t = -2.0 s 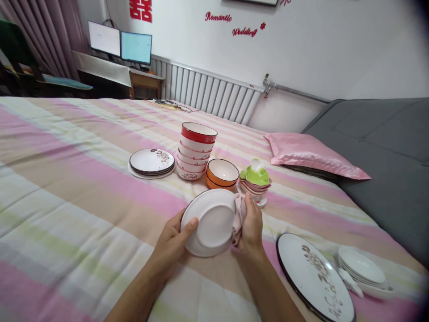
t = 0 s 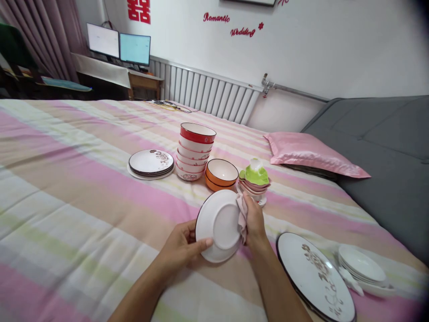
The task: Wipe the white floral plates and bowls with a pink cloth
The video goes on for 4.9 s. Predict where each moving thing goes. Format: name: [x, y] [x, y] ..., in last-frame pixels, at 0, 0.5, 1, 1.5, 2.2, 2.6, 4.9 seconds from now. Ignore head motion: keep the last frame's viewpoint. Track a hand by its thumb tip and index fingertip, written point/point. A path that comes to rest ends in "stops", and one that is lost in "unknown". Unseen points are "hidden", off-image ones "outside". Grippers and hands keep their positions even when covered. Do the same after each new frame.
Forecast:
small white plate with dark rim: [219, 225] [212, 238] [211, 251] [219, 234] [215, 219] [217, 239] [218, 237]
pink cloth: [242, 216] [234, 216] [215, 226] [238, 215] [241, 218] [236, 215] hidden
left hand: [215, 239]/[219, 228] [204, 226]/[204, 245] [213, 237]/[210, 253] [217, 241]/[215, 230] [198, 217]/[205, 210] [205, 225]/[214, 226] [219, 248]/[228, 243]
right hand: [245, 190]/[239, 198] [231, 201]/[229, 206] [206, 224]/[209, 219] [238, 196]/[236, 204] [244, 194]/[236, 198] [237, 195]/[234, 208] unknown

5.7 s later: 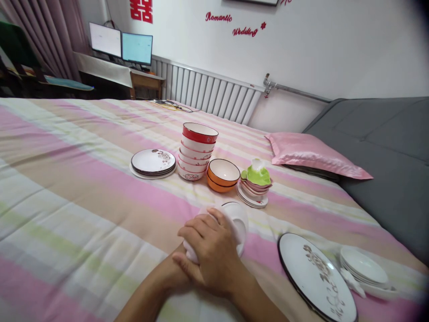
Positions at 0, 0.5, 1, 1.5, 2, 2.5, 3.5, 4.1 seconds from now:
small white plate with dark rim: [217, 246] [217, 241] [217, 236] [207, 222] [198, 216] [208, 225] [193, 212] [211, 228]
pink cloth: [192, 250] [221, 215] [226, 215] [213, 207] [199, 216] [195, 224] [190, 222] [204, 221]
right hand: [177, 254]/[178, 237] [216, 212]/[211, 208] [227, 199]/[222, 196] [216, 213]/[213, 199] [207, 233]/[196, 216] [186, 235]/[185, 208] [182, 242]/[176, 220] [197, 227]/[197, 203]

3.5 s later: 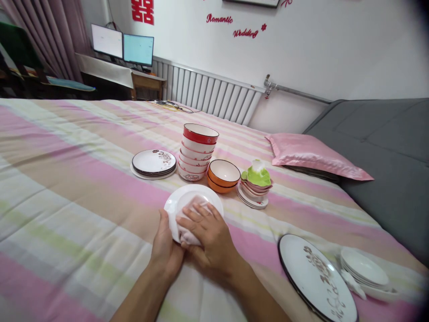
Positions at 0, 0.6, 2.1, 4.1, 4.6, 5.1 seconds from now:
small white plate with dark rim: [193, 213] [212, 228] [214, 241] [218, 222] [212, 231] [217, 223]
pink cloth: [191, 223] [204, 221] [215, 234] [183, 241] [222, 210] hidden
left hand: [169, 208]/[189, 203] [190, 223]/[213, 216] [214, 255]/[216, 246] [174, 261]/[190, 211] [219, 248]/[214, 252] [222, 245]/[217, 246]
right hand: [183, 242]/[177, 220] [198, 228]/[198, 204] [207, 239]/[208, 220] [172, 261]/[170, 230] [216, 214]/[217, 194] unknown

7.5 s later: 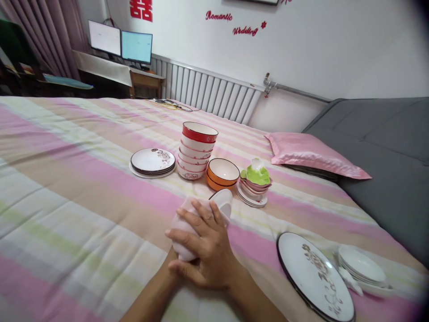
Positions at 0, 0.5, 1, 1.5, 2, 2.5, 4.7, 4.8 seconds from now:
small white plate with dark rim: [213, 213] [211, 227] [217, 220] [228, 228] [214, 235] [209, 232] [215, 223] [215, 223]
pink cloth: [184, 233] [213, 216] [233, 211] [250, 205] [221, 227] [215, 220] [235, 206] [235, 206]
left hand: [219, 228]/[217, 202] [213, 242]/[213, 252] [221, 240]/[211, 249] [228, 256]/[223, 258] [221, 253]/[222, 240] [215, 243]/[215, 246] [222, 248]/[217, 244] [221, 247]/[217, 244]
right hand: [167, 269]/[168, 233] [209, 223]/[205, 206] [243, 195]/[228, 198] [256, 194]/[244, 197] [212, 226]/[217, 221] [207, 223]/[208, 203] [239, 194]/[227, 192] [239, 193]/[227, 193]

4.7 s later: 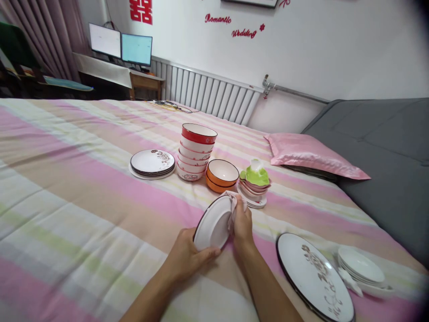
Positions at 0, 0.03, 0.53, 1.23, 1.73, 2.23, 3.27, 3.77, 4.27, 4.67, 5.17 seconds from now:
small white plate with dark rim: [214, 224] [214, 224] [209, 229] [209, 233] [214, 224] [229, 230] [213, 227] [211, 226] [219, 222] [210, 230] [209, 226]
pink cloth: [234, 207] [235, 207] [218, 209] [215, 217] [231, 216] [263, 211] [237, 206] [234, 204] [186, 247] [211, 223] [230, 214]
left hand: [221, 249]/[216, 245] [220, 248]/[216, 245] [217, 251]/[213, 249] [215, 252]/[212, 253] [221, 247]/[218, 243] [229, 264]/[229, 240] [215, 238]/[215, 226] [216, 237]/[208, 248] [187, 241]/[210, 221] [209, 246]/[203, 253] [214, 235]/[210, 238]
right hand: [238, 195]/[226, 193] [238, 194]/[226, 194] [214, 214]/[211, 196] [212, 217]/[206, 208] [236, 197]/[226, 198] [256, 202]/[248, 203] [235, 201]/[226, 199] [235, 198]/[225, 194] [176, 257]/[175, 232] [204, 225]/[201, 210] [234, 195]/[223, 196]

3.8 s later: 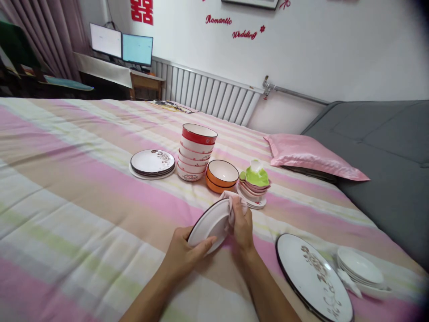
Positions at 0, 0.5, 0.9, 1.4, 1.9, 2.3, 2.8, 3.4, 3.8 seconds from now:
small white plate with dark rim: [210, 226] [219, 222] [210, 230] [209, 226] [199, 225] stops
pink cloth: [234, 205] [186, 248] [211, 224] [230, 215] [234, 203] [202, 210] [197, 227] [206, 218] [202, 217]
left hand: [216, 237]/[207, 248] [187, 241]/[209, 221] [209, 246]/[202, 253] [214, 235]/[210, 238] [195, 212]/[198, 218] [193, 211]/[197, 214] [191, 210]/[196, 215] [195, 212]/[196, 216] [196, 213]/[197, 216]
right hand: [235, 198]/[225, 195] [175, 257]/[175, 232] [204, 225]/[201, 211] [234, 196]/[223, 196] [244, 195]/[235, 194] [191, 225]/[200, 198] [193, 250]/[188, 211] [211, 226]/[200, 203] [205, 230]/[191, 205]

